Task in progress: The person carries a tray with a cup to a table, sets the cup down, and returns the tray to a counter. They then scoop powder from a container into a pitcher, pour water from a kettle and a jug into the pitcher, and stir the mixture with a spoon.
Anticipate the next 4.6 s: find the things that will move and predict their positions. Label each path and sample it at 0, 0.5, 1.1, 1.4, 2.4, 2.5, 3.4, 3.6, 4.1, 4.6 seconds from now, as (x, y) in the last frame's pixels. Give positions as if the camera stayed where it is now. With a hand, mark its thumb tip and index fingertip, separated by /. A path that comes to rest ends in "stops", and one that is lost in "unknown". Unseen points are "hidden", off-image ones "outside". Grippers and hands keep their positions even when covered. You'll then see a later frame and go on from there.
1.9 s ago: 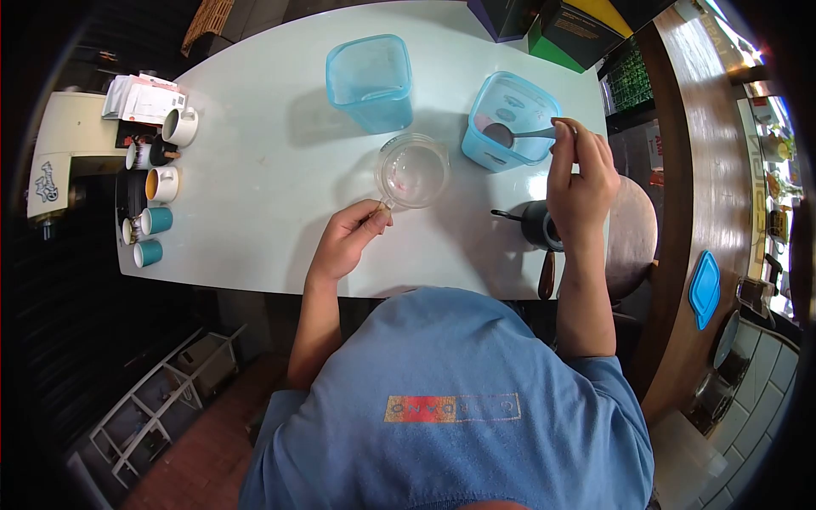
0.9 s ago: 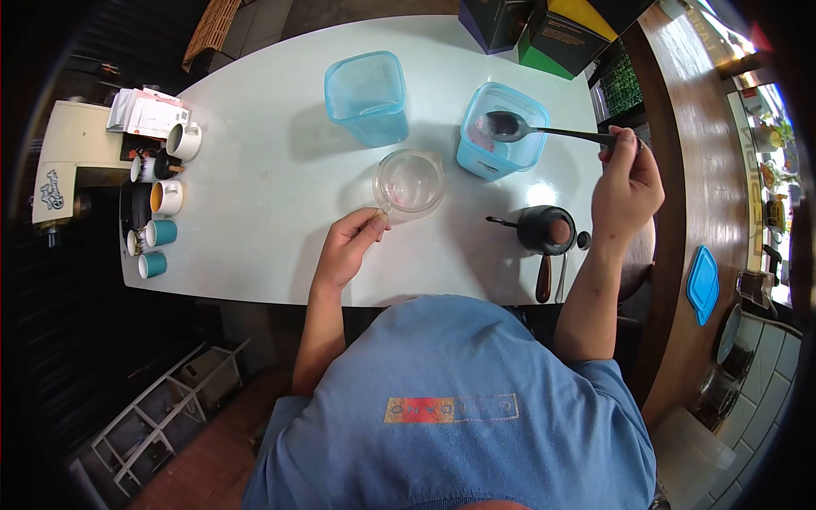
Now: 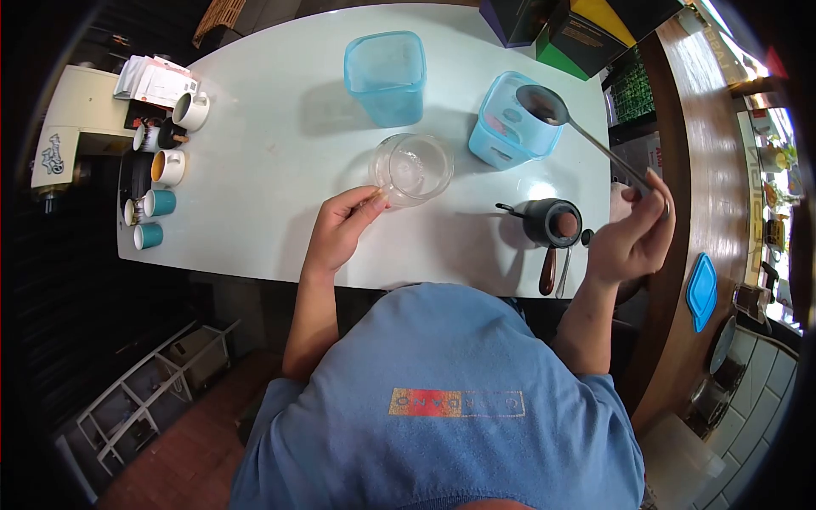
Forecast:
clear glass pitcher: (413, 168) (417, 176) (413, 172) (419, 173) (412, 175) (413, 176) (420, 173) (415, 178) (411, 196) (421, 202)
long metal serving spoon: (590, 139) (535, 132) (551, 131) (591, 126) (546, 134) (551, 134) (517, 193) (570, 163) (538, 144) (542, 141)
left hand: (382, 197)/(389, 200) (373, 211)/(385, 209) (373, 204)/(382, 206) (380, 198)/(390, 197) (376, 198)/(387, 204) (377, 197)/(388, 203) (388, 196)/(400, 202) (383, 202)/(394, 207) (374, 218)/(384, 225) (384, 206)/(382, 223)
right hand: (662, 196)/(654, 172) (554, 122)/(554, 118) (601, 126)/(594, 125) (671, 148)/(656, 137) (582, 122)/(576, 122) (596, 124)/(588, 125) (572, 244)/(569, 230) (632, 229)/(629, 205) (568, 133)/(567, 133) (594, 217)/(628, 217)

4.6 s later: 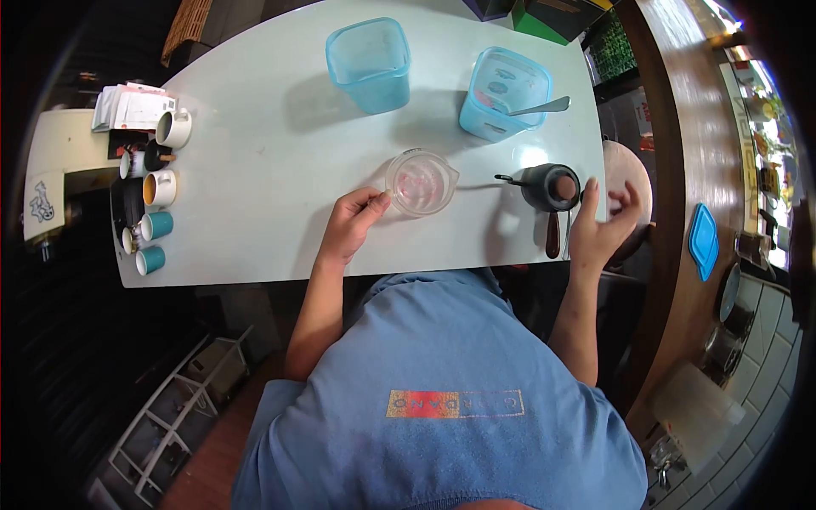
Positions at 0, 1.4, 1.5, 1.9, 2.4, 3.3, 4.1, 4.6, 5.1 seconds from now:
clear glass pitcher: (421, 182) (409, 187) (410, 186) (411, 185) (416, 192) (425, 196) (402, 198) (404, 197) (385, 200)
black gooseneck kettle with wooden handle: (551, 187) (531, 180) (527, 179) (519, 184) (521, 182) stops
left hand: (386, 191)/(385, 208) (381, 195)/(376, 213) (383, 196)/(376, 215) (383, 196)/(371, 218) (385, 195)/(376, 217) (392, 199)/(383, 222) (370, 196)/(362, 218) (377, 200)/(368, 222) (359, 202)/(349, 217)
right hand: (591, 178)/(624, 175) (541, 228)/(526, 219) (539, 229)/(525, 218) (528, 234)/(517, 224) unknown

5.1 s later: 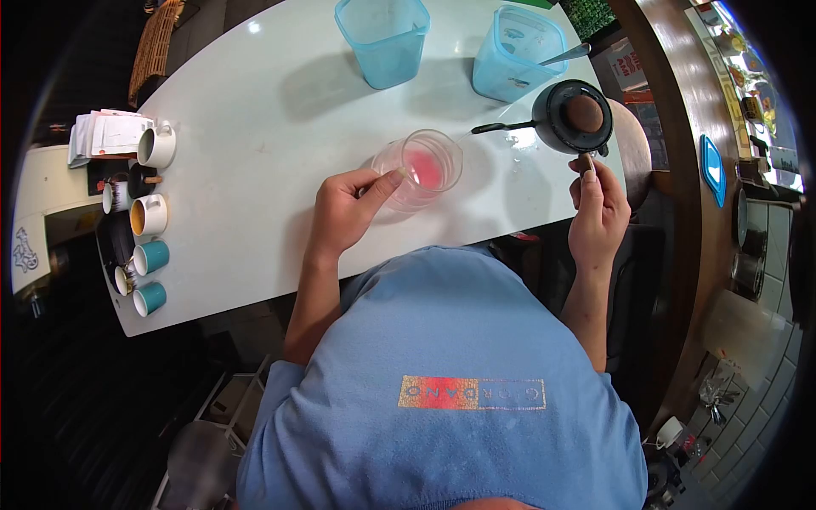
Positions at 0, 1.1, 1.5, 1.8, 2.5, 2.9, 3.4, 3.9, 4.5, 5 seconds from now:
clear glass pitcher: (423, 167) (444, 151) (450, 164) (445, 166) (442, 166) (453, 176) (442, 157) (458, 155) (457, 156) (445, 150)
black gooseneck kettle with wooden handle: (571, 119) (559, 125) (561, 125) (563, 126) (565, 126) (570, 127) (572, 131) (571, 133) (575, 132) (568, 139)
left hand: (396, 172)/(383, 194) (404, 163)/(410, 182) (406, 168)/(405, 193) (401, 168)/(398, 195) (410, 174)/(410, 188) (417, 176)/(410, 200) (413, 167)/(411, 189) (428, 168)/(422, 191) (425, 169)/(429, 187) (413, 165)/(417, 183)

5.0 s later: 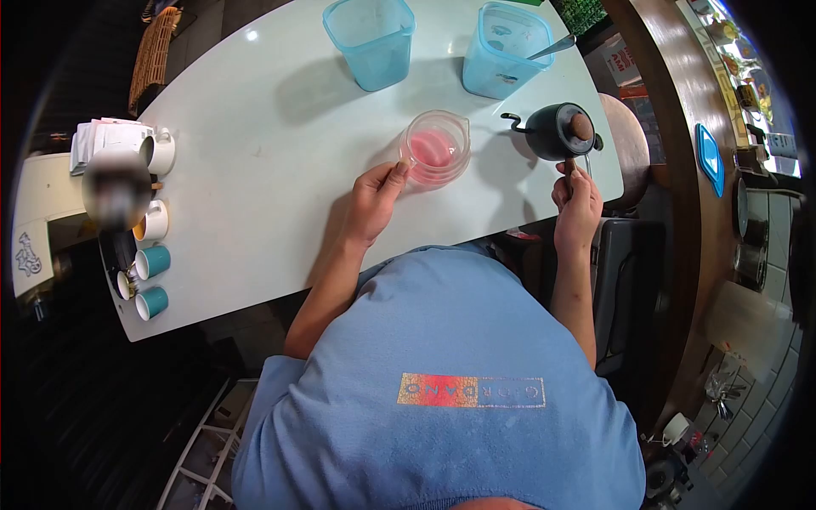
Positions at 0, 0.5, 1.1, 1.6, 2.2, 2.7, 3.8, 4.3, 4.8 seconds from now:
small metal teaspoon: (589, 163) (589, 163) (590, 163) (612, 171) (464, 142) (452, 127) (442, 148) (437, 138) (435, 135)
left hand: (404, 163)/(410, 182) (409, 158)/(401, 187) (414, 158)/(406, 190) (414, 158)/(403, 189) (413, 161)/(404, 192) (420, 170)/(413, 191) stops
right hand: (575, 169)/(557, 163) (566, 167)/(551, 163) (606, 175)/(599, 188) (633, 185)/(632, 185) (482, 142)/(480, 133) (468, 133)/(461, 122) (458, 141)/(454, 134) (460, 134)/(454, 126) (460, 134)/(452, 125)

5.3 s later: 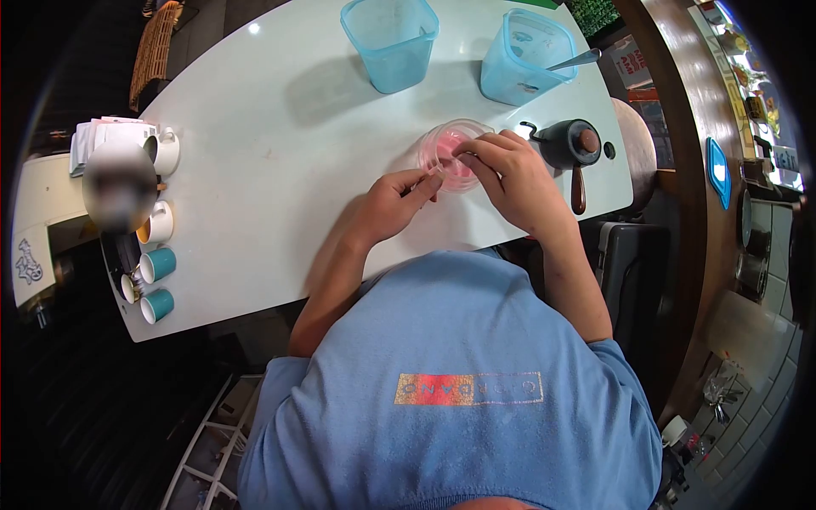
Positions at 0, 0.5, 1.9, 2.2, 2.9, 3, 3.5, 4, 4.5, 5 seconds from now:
long metal serving spoon: (564, 64) (564, 64) (561, 64) (556, 60) (595, 62) (599, 62) (551, 61) (568, 65) (610, 72) (557, 171)
small metal teaspoon: (451, 158) (466, 164) (452, 144) stops
right hand: (472, 156)/(466, 150) (480, 155)/(471, 148) (592, 43)/(608, 42) (576, 39)/(580, 45) (655, 65)/(636, 61) (661, 67)/(641, 65) (568, 41)/(567, 50) (612, 51)/(599, 59) (689, 97)/(666, 89) (617, 243)/(608, 213)

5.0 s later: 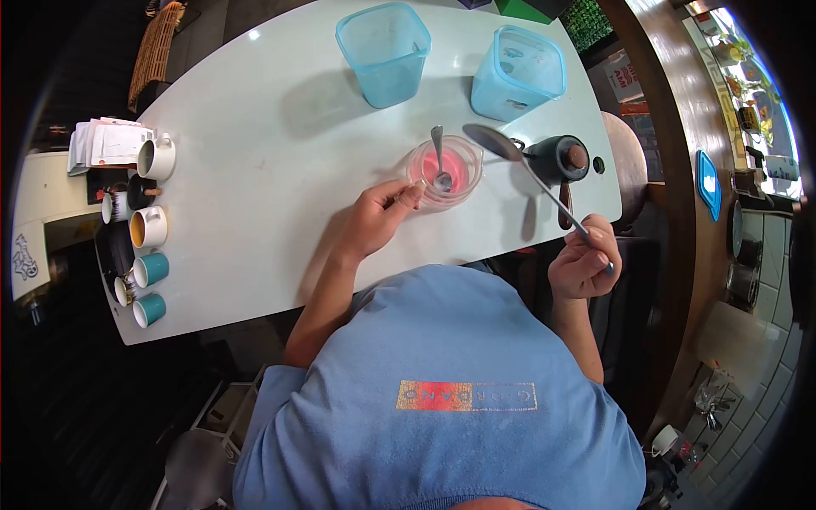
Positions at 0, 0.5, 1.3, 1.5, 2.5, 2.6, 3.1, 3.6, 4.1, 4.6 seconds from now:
clear glass pitcher: (445, 168) (442, 169) (442, 170) (442, 169) (442, 168) (441, 171) (441, 170) (442, 184) (457, 189) (465, 189)
long metal serving spoon: (543, 187) (566, 85) (548, 77) (578, 77) (581, 137) (572, 157) (592, 143) (540, 89) (551, 86) (551, 86)
black gooseneck kettle with wooden handle: (558, 159) (558, 159) (558, 159) (558, 159) (558, 159) (558, 159) (558, 159) (558, 159) (558, 159) (583, 177)
left hand: (421, 186)/(416, 206) (416, 184)/(416, 199) (416, 185)/(415, 201) (417, 185)/(416, 203) (416, 184)/(417, 200) (415, 184)/(416, 200) (413, 182)/(412, 203) (411, 197)/(409, 216) (428, 199)/(429, 220) (435, 196)/(429, 230)
right hand: (600, 258)/(592, 229) (606, 84)/(597, 79) (589, 60)/(578, 69) (638, 80)/(618, 79) (658, 172)/(634, 156) (644, 192)/(621, 176) (642, 214)/(639, 192) (558, 70)/(559, 73) (586, 176)/(594, 177) (563, 187)/(551, 199)

